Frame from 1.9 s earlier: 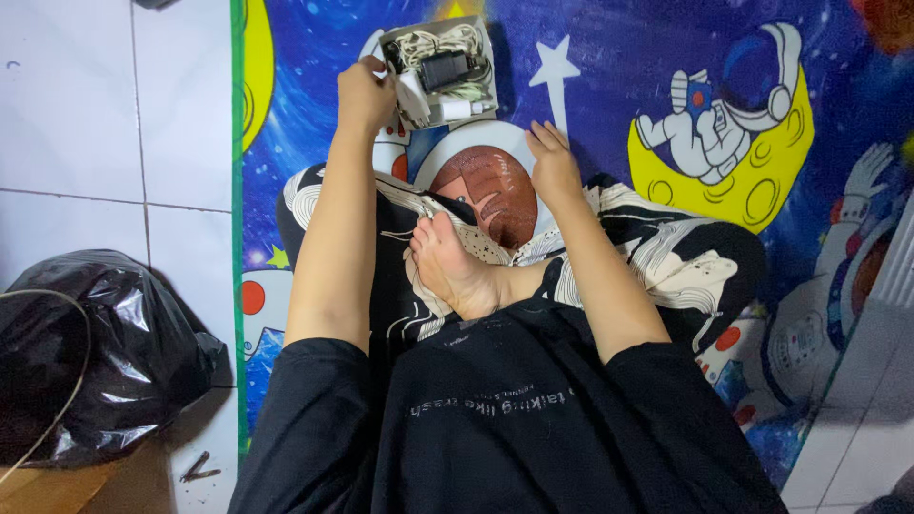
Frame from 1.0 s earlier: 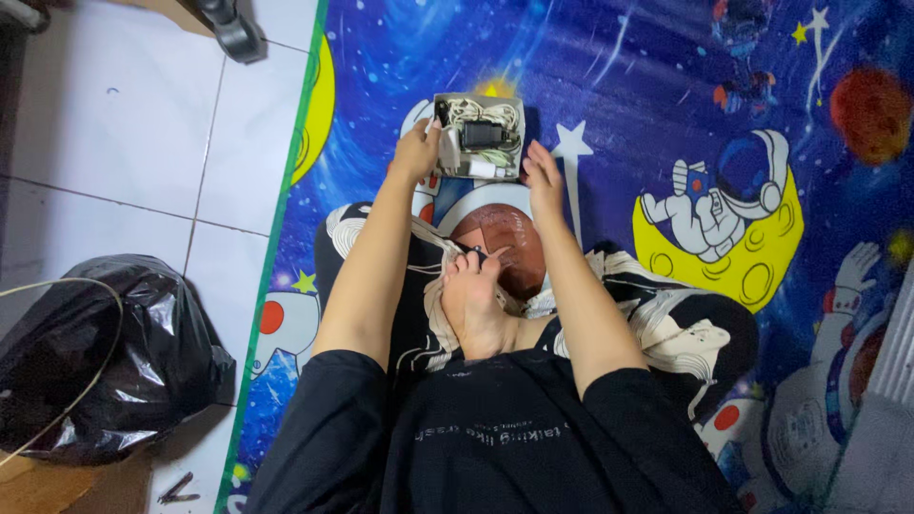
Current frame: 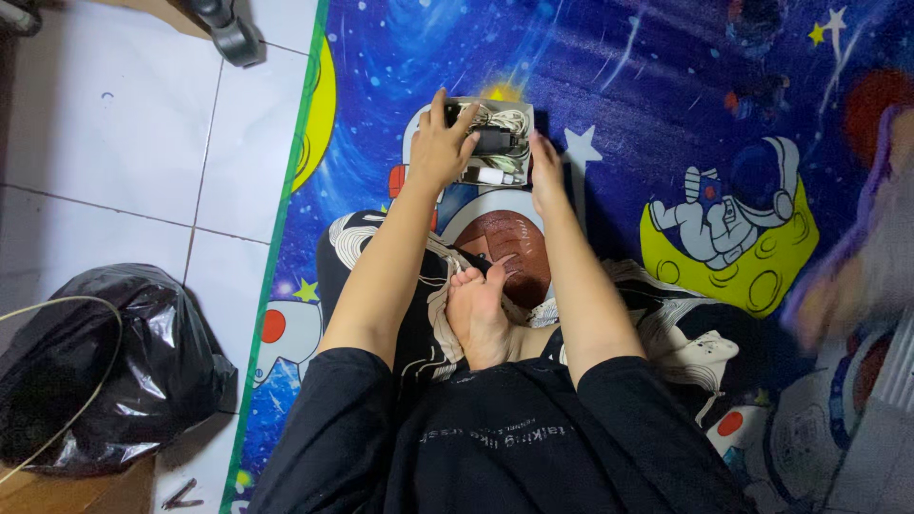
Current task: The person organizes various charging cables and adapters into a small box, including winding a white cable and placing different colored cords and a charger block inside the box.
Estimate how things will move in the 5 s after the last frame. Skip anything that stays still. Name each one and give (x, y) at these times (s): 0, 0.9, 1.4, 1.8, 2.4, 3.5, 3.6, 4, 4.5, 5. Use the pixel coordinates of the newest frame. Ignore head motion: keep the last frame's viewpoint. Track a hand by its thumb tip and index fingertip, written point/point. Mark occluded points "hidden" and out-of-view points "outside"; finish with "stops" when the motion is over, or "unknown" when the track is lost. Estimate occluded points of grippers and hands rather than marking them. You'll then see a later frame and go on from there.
left hand: (475, 135)/(476, 101) (466, 126)/(469, 101) (478, 140)/(471, 110) (459, 112)/(447, 86) (397, 95)/(442, 111) (394, 95)/(452, 119) (395, 94)/(452, 119) (403, 97)/(456, 120) (412, 100)/(454, 122) (418, 102)/(449, 126)
right hand: (534, 133)/(528, 130) (529, 123)/(549, 122) (500, 154)/(515, 118) (517, 147)/(530, 118) (592, 157)/(550, 141) (589, 154)/(548, 143) (589, 154)/(548, 143) (585, 155)/(546, 145) (579, 177)/(575, 165) (561, 218)/(551, 202)

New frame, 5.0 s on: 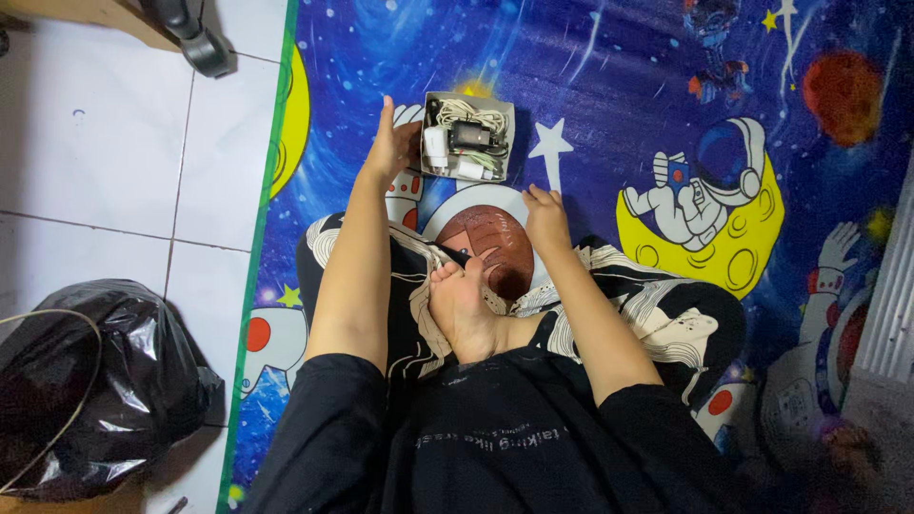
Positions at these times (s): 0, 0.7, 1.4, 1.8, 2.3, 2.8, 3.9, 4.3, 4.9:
right hand: (535, 207)/(524, 192) (551, 192)/(551, 186) (563, 181)/(558, 194) (554, 183)/(557, 195) (547, 191)/(544, 185) (547, 194)/(544, 181) (559, 192)/(562, 179) (566, 191)/(565, 177) (570, 188)/(573, 176)

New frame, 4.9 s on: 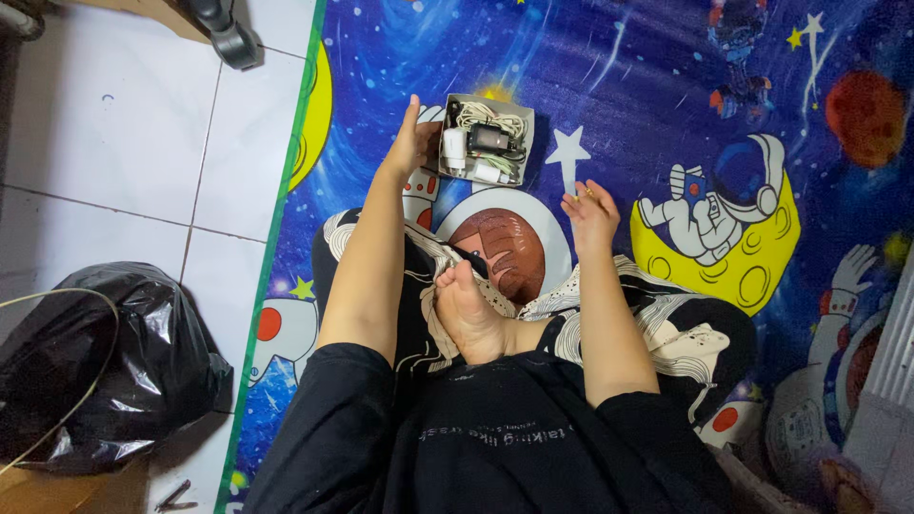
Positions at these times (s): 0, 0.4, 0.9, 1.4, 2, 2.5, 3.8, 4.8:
left hand: (414, 99)/(436, 123) (417, 101)/(441, 128) (417, 101)/(440, 120) (416, 102)/(437, 122) (418, 104)/(439, 122) (426, 110)/(438, 126) (439, 121)/(440, 131) (443, 142)/(444, 134)
right hand: (584, 194)/(587, 183) (586, 192)/(588, 183) (592, 190)/(595, 177) (535, 208)/(560, 178) (523, 213)/(552, 191) (528, 198)/(544, 176) (521, 207)/(546, 177) (523, 175)/(538, 153)

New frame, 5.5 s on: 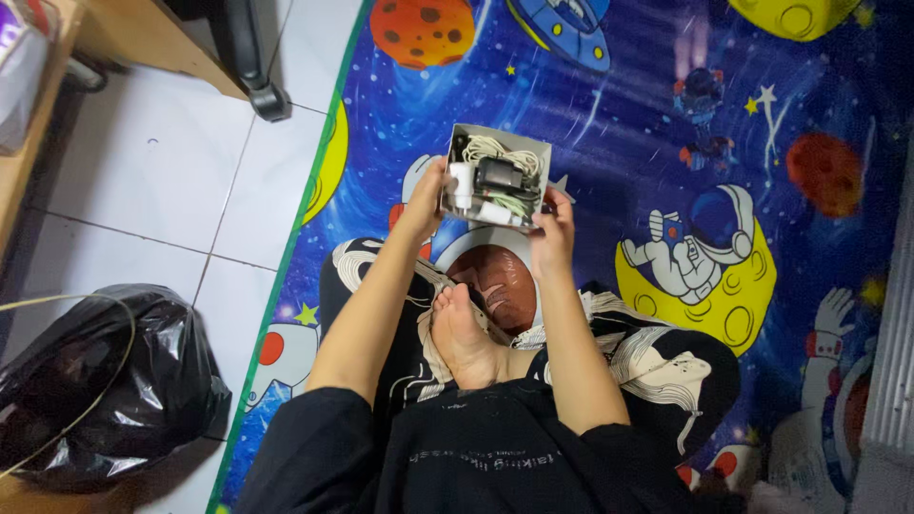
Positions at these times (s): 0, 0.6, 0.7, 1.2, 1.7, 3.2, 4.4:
small cardboard box of chargers and cables: (496, 177) (509, 259) (501, 266) (364, 347) outside hidden hidden
left hand: (446, 171)/(458, 156) (441, 240)/(470, 203) (428, 245)/(465, 209) (293, 293)/(359, 254) (6, 482)/(46, 371) unknown
right hand: (537, 218)/(544, 188) (596, 267)/(569, 235) (595, 266)/(567, 247) (519, 292)/(485, 278) (287, 314)/(226, 281) outside (325, 371)/(279, 273)

